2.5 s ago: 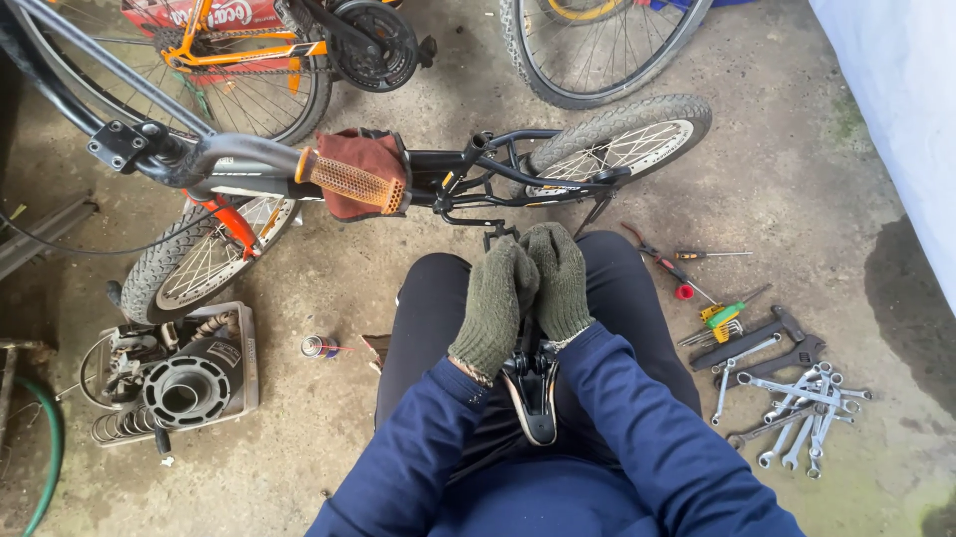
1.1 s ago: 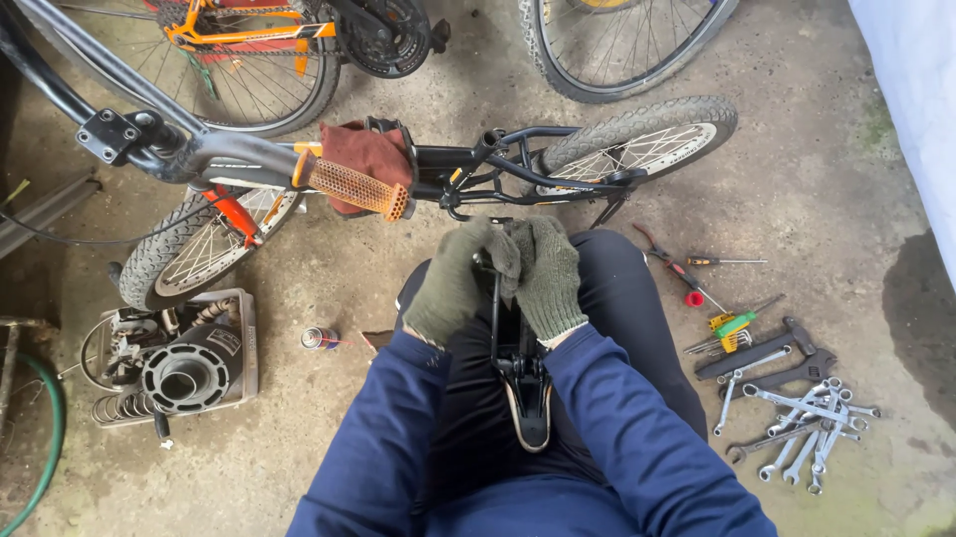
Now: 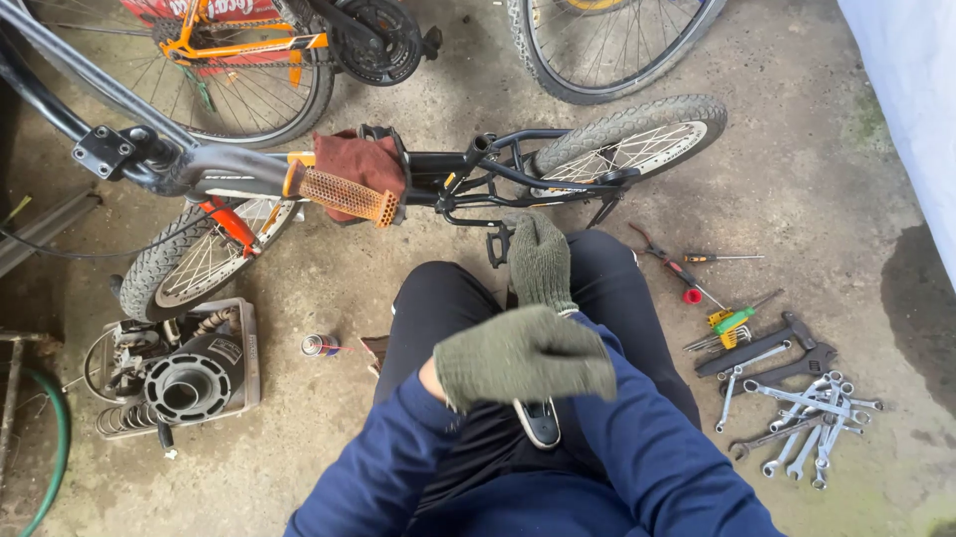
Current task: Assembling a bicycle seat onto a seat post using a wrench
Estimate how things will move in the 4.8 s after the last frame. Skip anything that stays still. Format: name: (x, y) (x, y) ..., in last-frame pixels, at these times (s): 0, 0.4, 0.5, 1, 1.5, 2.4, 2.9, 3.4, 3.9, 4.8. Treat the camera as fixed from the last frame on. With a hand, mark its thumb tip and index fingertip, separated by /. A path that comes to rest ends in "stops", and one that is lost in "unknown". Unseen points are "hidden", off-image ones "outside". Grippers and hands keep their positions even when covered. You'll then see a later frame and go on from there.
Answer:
black bicycle saddle with metal seat post: (536, 412) (524, 370) (524, 358) (545, 396) (547, 382) (530, 365) (529, 372) (527, 375) (536, 381) (546, 419)
silver offset ring wrench: hidden hidden (522, 423) (517, 366) (502, 364) (457, 247) (495, 244) (506, 344) hidden hidden
left hand: (610, 382)/(620, 370) (595, 479)/(602, 474) (555, 443)/(572, 439) (560, 357)/(560, 375) (543, 332)/(553, 365) (489, 229)/(502, 243) (534, 225)/(515, 230) (493, 205)/(509, 242) (502, 216)/(514, 231) (575, 325)/(577, 322)
right hand: (526, 221)/(514, 219) (518, 221)/(501, 221) (515, 223)/(505, 226) (531, 262)/(534, 269) (545, 258)/(543, 263) (526, 282)/(528, 271) (516, 274)/(524, 271) (551, 271)/(532, 276) (536, 214)/(537, 202) (548, 241)/(533, 227)

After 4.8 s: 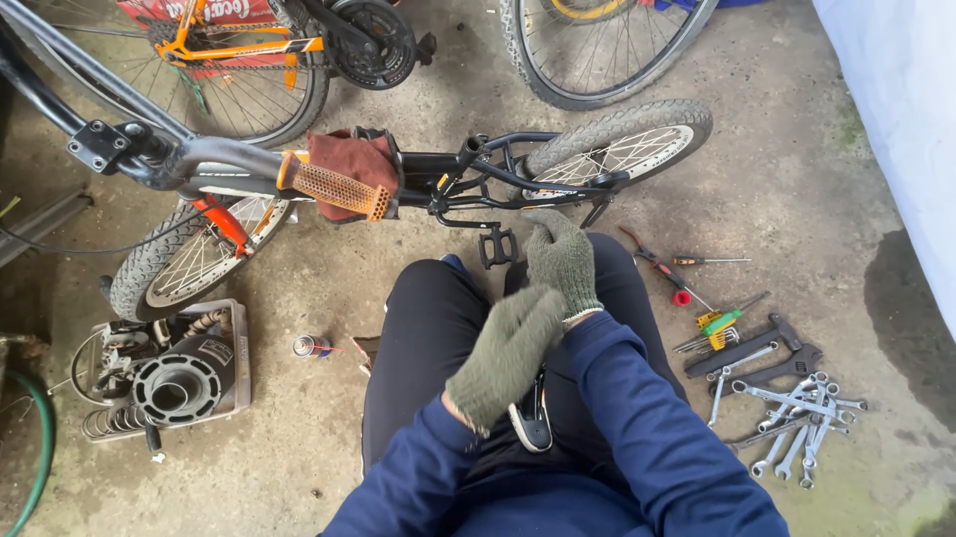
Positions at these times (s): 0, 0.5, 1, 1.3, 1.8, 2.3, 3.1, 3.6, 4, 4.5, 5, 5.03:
black bicycle saddle with metal seat post: (532, 406) (522, 362) (521, 346) (517, 364) (517, 369) (519, 348) (517, 344) (518, 367) (526, 378) (525, 371) stops
silver offset ring wrench: hidden (505, 420) (507, 414) (507, 411) (508, 405) (496, 408) (443, 328) (429, 282) (480, 251) (468, 248) (460, 243) (461, 244)
left hand: (558, 309)/(561, 307) (551, 415)/(534, 449) (619, 487)/(581, 487) (635, 498)/(600, 489) (616, 515)/(597, 503) (535, 412)/(531, 392) (489, 311)/(501, 298) (460, 283)/(467, 284) (478, 265)/(497, 275) (475, 262)/(498, 266) (466, 256)/(487, 263) (468, 259)/(489, 265)
right hand: (535, 233)/(520, 220) (525, 231)/(517, 217) (526, 234)/(517, 225) (527, 231)/(518, 219) (519, 236)/(512, 217) (510, 271)/(514, 269) (520, 266)/(539, 251) (509, 312)/(511, 294) (503, 336)/(515, 297) (526, 306)/(529, 271) (529, 310)/(533, 278) (529, 311)/(534, 278)

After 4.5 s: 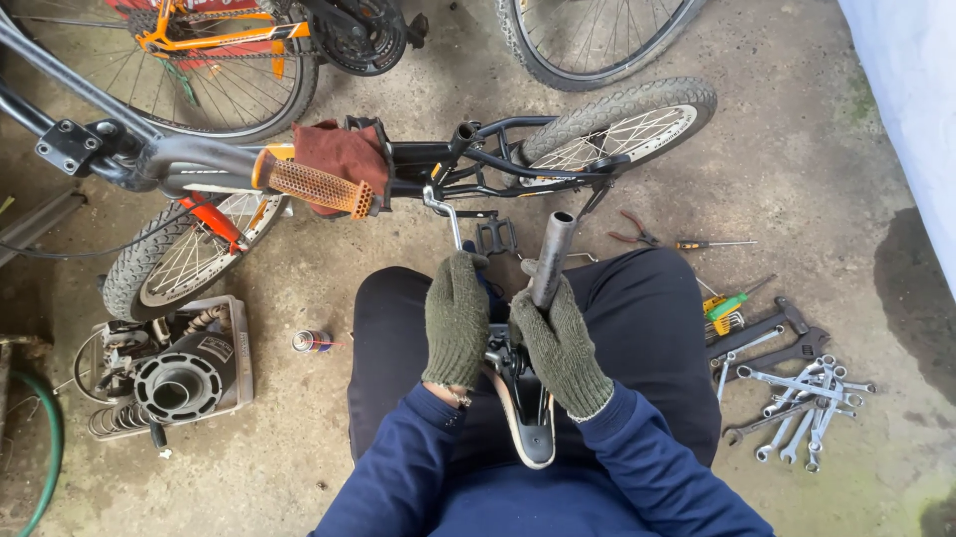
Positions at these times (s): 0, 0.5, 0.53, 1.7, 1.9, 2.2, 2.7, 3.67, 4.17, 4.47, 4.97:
black bicycle saddle with metal seat post: (518, 373) (520, 369) (520, 370) (524, 379) (517, 374) (511, 372) (511, 354) (514, 352) (510, 357) (517, 361) (504, 365)
silver offset ring wrench: (457, 246) (448, 242) (449, 242) (471, 252) (464, 234) (477, 314) hidden hidden hidden hidden (480, 325)
left hand: (464, 261)/(489, 264) (454, 256)/(478, 262) (456, 258)/(479, 263) (482, 265)/(499, 274) (473, 233)/(485, 244) (451, 205)/(471, 211) (450, 192)/(476, 206) (429, 196)/(453, 205) (432, 199)/(452, 221) (460, 196)/(474, 224) (433, 204)/(467, 232)
right hand: (518, 306)/(520, 269) (520, 310)/(524, 277) (521, 311)/(524, 277) (491, 326)/(505, 304) (505, 327)/(503, 307) (507, 323)/(499, 317) (513, 309)/(506, 303) (509, 304)/(515, 291) (496, 305)/(496, 295) (501, 249)/(506, 225) (482, 236)/(482, 229)

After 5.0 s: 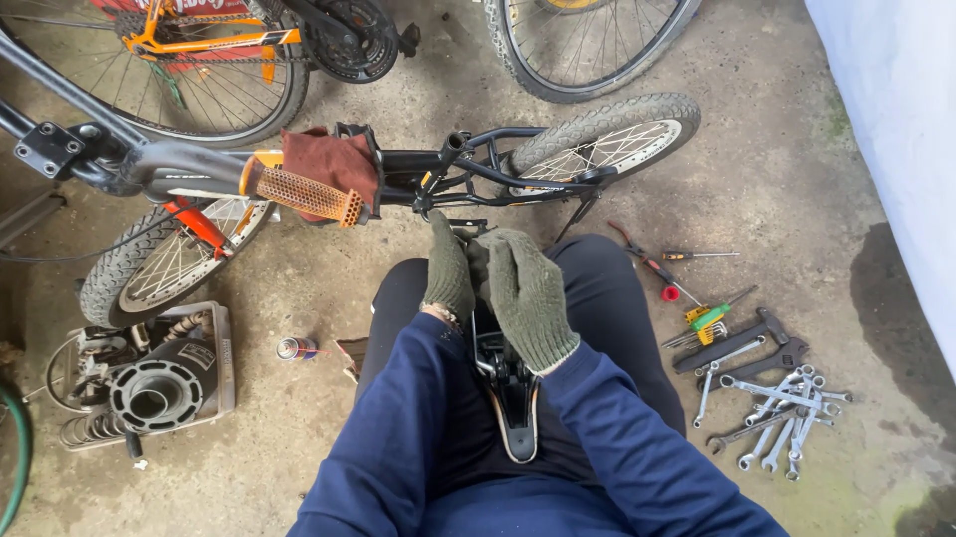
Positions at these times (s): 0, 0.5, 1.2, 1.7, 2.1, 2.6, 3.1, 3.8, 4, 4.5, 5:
black bicycle saddle with metal seat post: (505, 373) (493, 373) (495, 370) (507, 370) (515, 373) (507, 378) (512, 393) (512, 378) (512, 376) (515, 365) (524, 362)
silver offset ring wrench: (475, 331) (459, 299) (454, 304) (487, 315) (485, 313) (489, 318) (510, 350) (511, 415) (501, 404) (480, 408) (485, 385)
left hand: (431, 209)/(464, 238) (413, 181)/(437, 209) (416, 203)/(454, 195) (490, 212)/(523, 235) (470, 210)/(516, 233) (484, 167)/(550, 230) (598, 322)/(595, 351) (632, 525)/(649, 517) (596, 510)/(621, 499) (507, 405)/(512, 373) (503, 377)/(509, 345)
right hand: (486, 244)/(485, 237) (484, 260)/(470, 247) (468, 207)/(485, 181) (535, 187)/(521, 187) (511, 244)/(492, 232) (533, 260)/(511, 278) (562, 277)/(545, 292) (502, 246)/(483, 258) (505, 249)/(483, 257) (496, 311)/(498, 309) (516, 293)/(517, 283)

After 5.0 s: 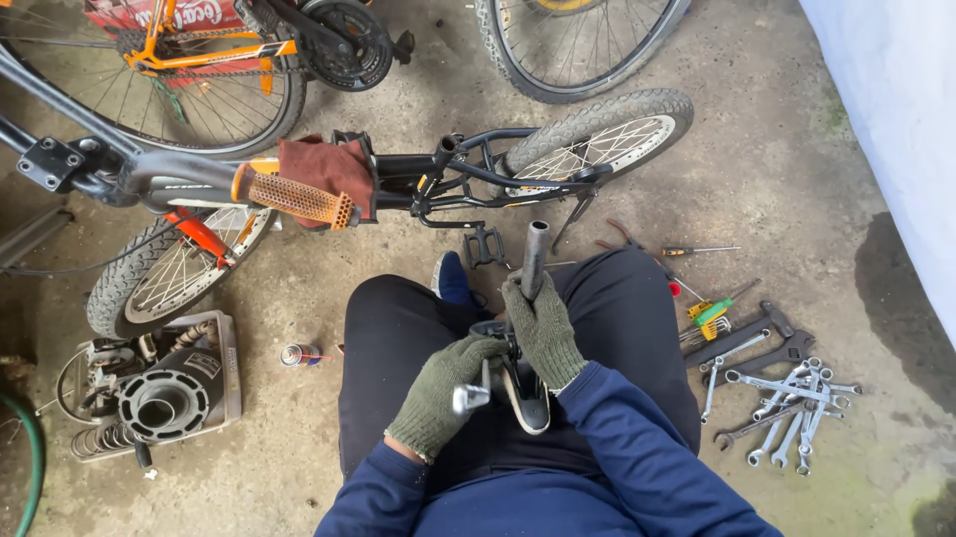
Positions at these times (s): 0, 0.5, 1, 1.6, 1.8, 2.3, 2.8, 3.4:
silver offset ring wrench: (480, 385) (458, 280) (446, 257) (465, 245) (475, 245) (488, 249) (461, 267) (473, 272)
left hand: (498, 376)/(502, 344) (471, 327)/(484, 319) (473, 285)/(480, 283) (482, 272)/(479, 266) (502, 275)/(485, 271) (497, 284)/(499, 291) (486, 292)/(490, 307) (484, 293)/(489, 293)
right hand: (509, 293)/(511, 283) (537, 283)/(536, 272) (527, 295)/(530, 278) (536, 291)/(539, 276) (532, 295)/(535, 277) (520, 314)/(523, 284) (503, 310)/(515, 296) (503, 309)/(507, 296)

